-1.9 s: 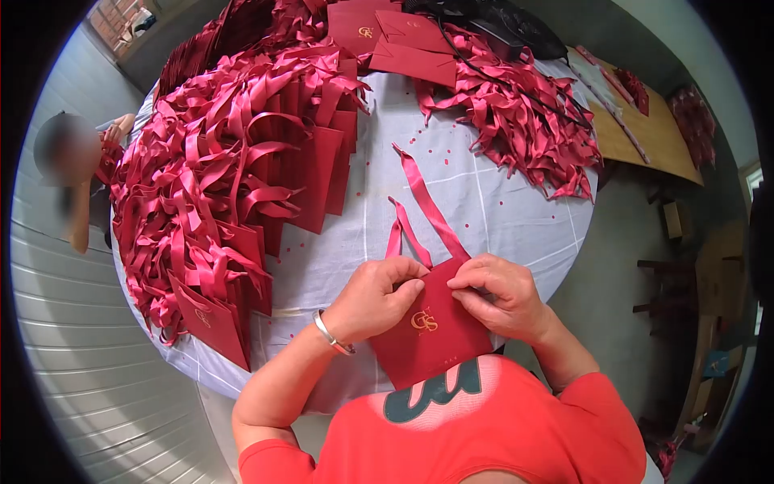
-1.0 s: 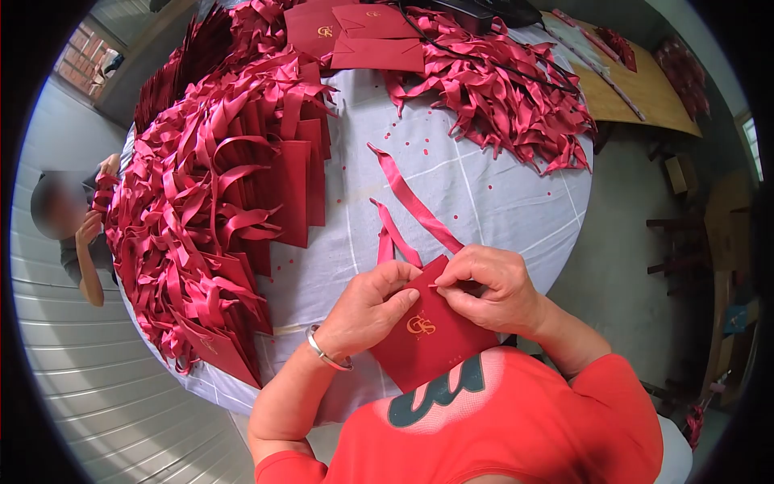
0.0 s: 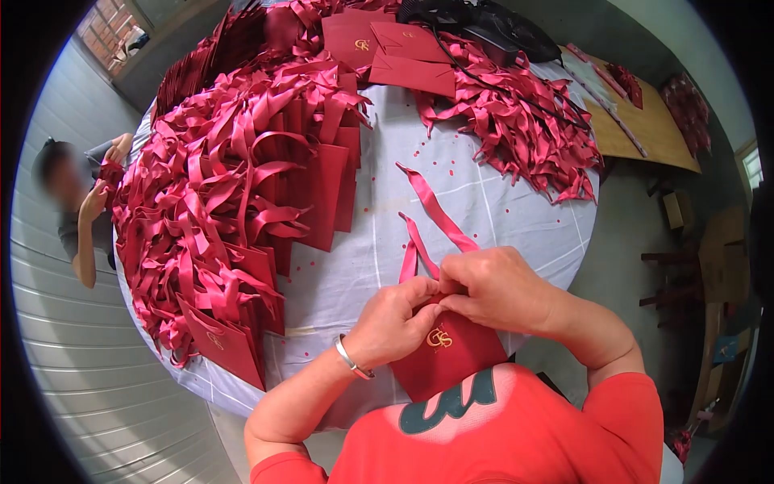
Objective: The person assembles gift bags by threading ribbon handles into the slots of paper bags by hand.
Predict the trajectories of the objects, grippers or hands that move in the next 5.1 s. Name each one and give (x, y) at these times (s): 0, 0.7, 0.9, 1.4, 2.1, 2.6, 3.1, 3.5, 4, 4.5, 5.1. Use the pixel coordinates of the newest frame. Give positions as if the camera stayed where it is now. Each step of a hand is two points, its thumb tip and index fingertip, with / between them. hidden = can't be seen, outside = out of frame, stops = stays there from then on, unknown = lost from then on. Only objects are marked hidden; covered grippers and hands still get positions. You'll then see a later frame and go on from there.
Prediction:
pink satin ribbon: (443, 220) (470, 254) (467, 252) (467, 261) (470, 264) (489, 266) (441, 261) (438, 261) (440, 243) (434, 258) (426, 263)
left hand: (441, 305)/(444, 291) (454, 304)/(446, 295) (455, 305)/(447, 295) (459, 310)/(449, 296) (456, 310)/(436, 304) (453, 306)/(438, 299) (445, 301)/(433, 295) stops
right hand: (449, 298)/(454, 283) (459, 280)/(442, 280) (461, 284)/(442, 285) (453, 296)/(428, 290) (448, 293)/(433, 286) (424, 245)/(421, 233) (407, 207)/(412, 199) (448, 209)/(457, 213) (424, 201)/(443, 203) (419, 220)/(455, 221) (417, 247)/(420, 235)

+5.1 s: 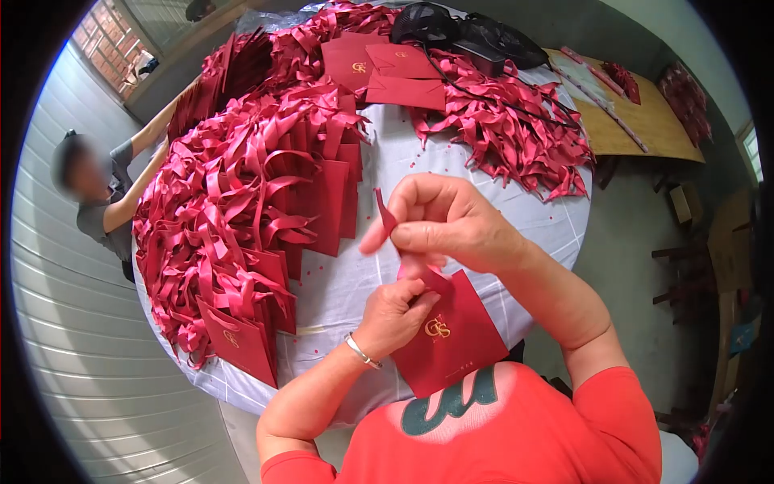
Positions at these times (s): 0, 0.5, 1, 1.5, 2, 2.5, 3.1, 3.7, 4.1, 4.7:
red paper gift bag: (444, 335) (434, 338) (435, 334) (433, 338) (432, 342) (429, 336) (428, 336) (425, 338) (419, 341) (412, 344)
pink satin ribbon: (408, 248) (393, 293) (404, 291) (440, 291) (440, 293) (437, 301) (433, 299) (415, 319) (399, 322) hidden
left hand: (437, 294)/(439, 280) (431, 299)/(441, 298) (435, 294)/(431, 286) (434, 296)/(433, 289) (413, 292)/(418, 278) (398, 311)/(403, 299) (385, 316)/(398, 304) (388, 321)/(396, 316) stops
right hand: (399, 235)/(400, 225) (401, 305)/(387, 288) (418, 308)/(417, 300) (443, 300)/(451, 282) (445, 300)/(447, 292) (439, 308)/(447, 295) (437, 304)/(443, 293) (425, 317)/(421, 313) (411, 322)/(410, 321) (400, 325)/(408, 322)

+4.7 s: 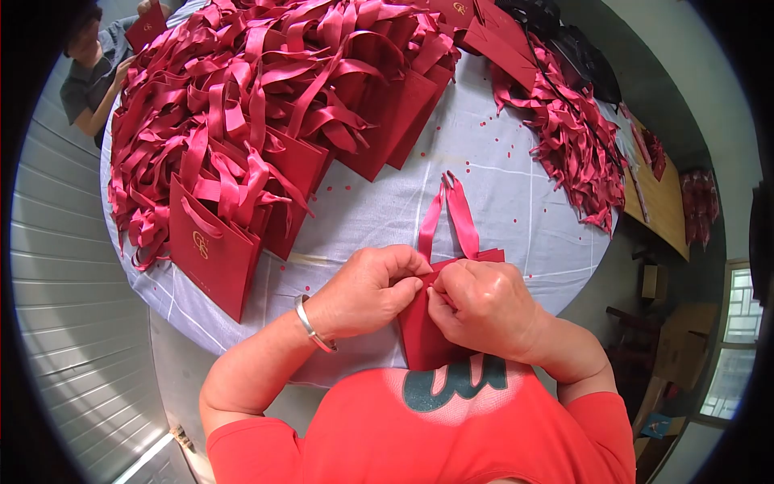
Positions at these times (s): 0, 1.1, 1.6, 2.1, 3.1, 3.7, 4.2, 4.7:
red paper gift bag: (441, 317) (479, 310) (473, 319) (472, 319) (466, 311) (456, 321) (447, 320) (442, 329)
pink satin ribbon: hidden (486, 326) (478, 325) (474, 323) (450, 267) (451, 278) (448, 275) (448, 284)
left hand: (415, 282)/(426, 273) (433, 298)/(455, 288) (430, 309)/(446, 299) (431, 305)/(438, 299) (424, 293)/(425, 275) (437, 280)/(401, 265) (435, 256)/(417, 237) (430, 253)/(424, 234)
right hand: (437, 291)/(452, 292) (437, 285)/(413, 268) (429, 279)/(419, 251) (423, 274)/(422, 247) (462, 175)/(470, 165) (504, 268)/(506, 267) (490, 285)/(501, 250) (480, 292)/(482, 268)

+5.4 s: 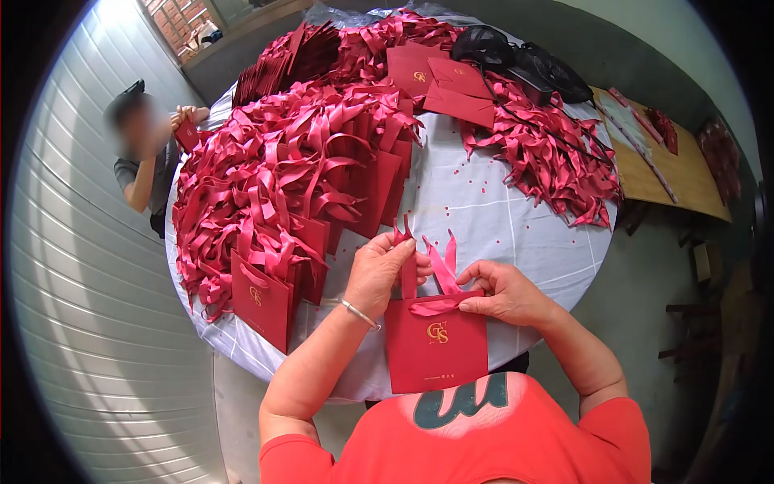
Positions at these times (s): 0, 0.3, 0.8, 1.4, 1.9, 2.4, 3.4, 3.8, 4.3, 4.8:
red paper gift bag: (437, 341) (438, 338) (361, 281) (272, 306) (258, 314) (262, 310) (253, 317) stops
pink satin ribbon: (435, 306) (430, 303) (358, 234) (254, 284) (245, 292) (247, 289) hidden hidden hidden hidden
red paper gift bag: (460, 104) (460, 104) (460, 104) (460, 104) (460, 104) (448, 99) (445, 223) (428, 306) (435, 327) (432, 325)
left hand: (410, 239)/(413, 244) (389, 229)/(397, 229) (249, 328)/(239, 313) (264, 341)/(239, 324) (293, 346)/(242, 318) (285, 342)/(246, 321) (300, 339)/(252, 311) (421, 277)/(419, 255) (437, 282)/(432, 276) (437, 284)/(431, 277)
right hand: (462, 307)/(459, 284) (460, 295)/(456, 274) (392, 240)/(393, 220) (308, 297)/(305, 267) (452, 163)/(456, 144) (458, 118)/(460, 89) (466, 271)/(444, 231) (447, 339)/(425, 320) (464, 332)/(451, 295) (467, 154)/(468, 151)

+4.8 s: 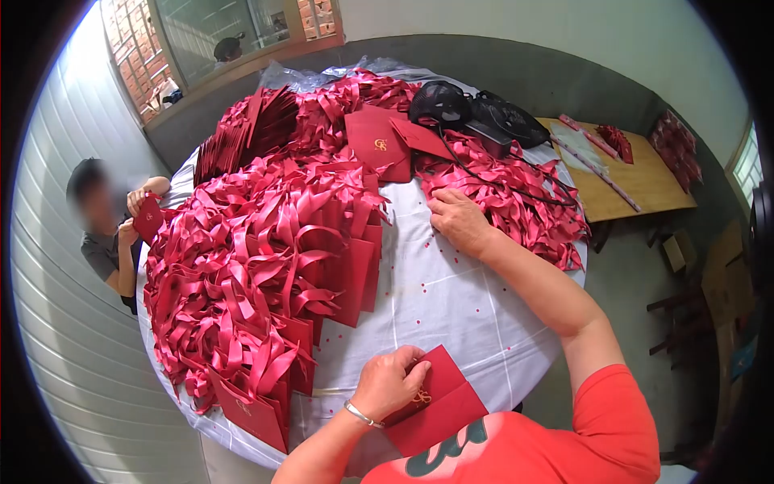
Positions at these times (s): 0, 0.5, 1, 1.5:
pink satin ribbon: (438, 218) (462, 346) (455, 323) (455, 329)
right hand: (436, 227)/(437, 223) (480, 397)/(468, 395) (446, 352)/(438, 346) (442, 366)/(441, 363)

